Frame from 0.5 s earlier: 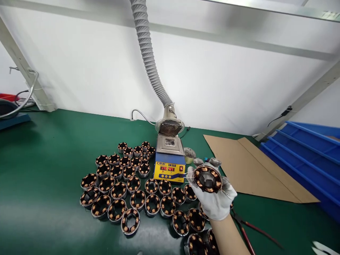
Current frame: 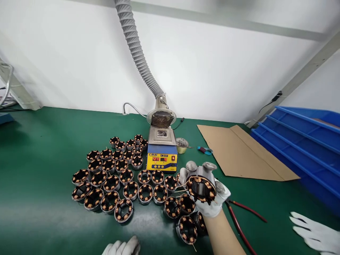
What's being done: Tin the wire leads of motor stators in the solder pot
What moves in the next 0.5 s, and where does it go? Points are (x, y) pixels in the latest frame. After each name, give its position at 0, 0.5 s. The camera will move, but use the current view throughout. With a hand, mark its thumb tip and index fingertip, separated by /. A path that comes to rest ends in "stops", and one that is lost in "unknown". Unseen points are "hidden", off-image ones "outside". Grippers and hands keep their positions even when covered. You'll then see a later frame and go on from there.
copper-wound motor stator: (201, 186) (195, 203)
right hand: (218, 181)/(204, 166) (215, 208)/(202, 188)

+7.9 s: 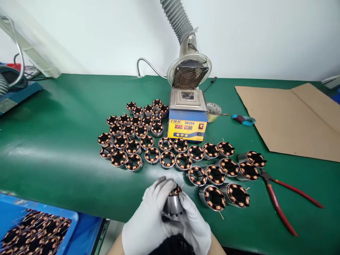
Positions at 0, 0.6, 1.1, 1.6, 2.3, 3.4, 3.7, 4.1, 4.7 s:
copper-wound motor stator: (173, 202) (177, 198) (176, 197) (180, 195) (180, 203) (168, 205) stops
left hand: (172, 217)/(172, 183) (175, 215)/(174, 182) (168, 182)/(169, 178) (170, 203)/(166, 174) (174, 196)/(175, 191) (150, 170)/(154, 173) (165, 191)/(163, 184) (164, 193)/(163, 187) (155, 171)/(158, 170)
right hand: (180, 195)/(170, 188) (182, 186)/(170, 188) (182, 188)/(169, 189) (188, 183)/(169, 185) (185, 186)/(170, 194) (158, 208)/(165, 198) stops

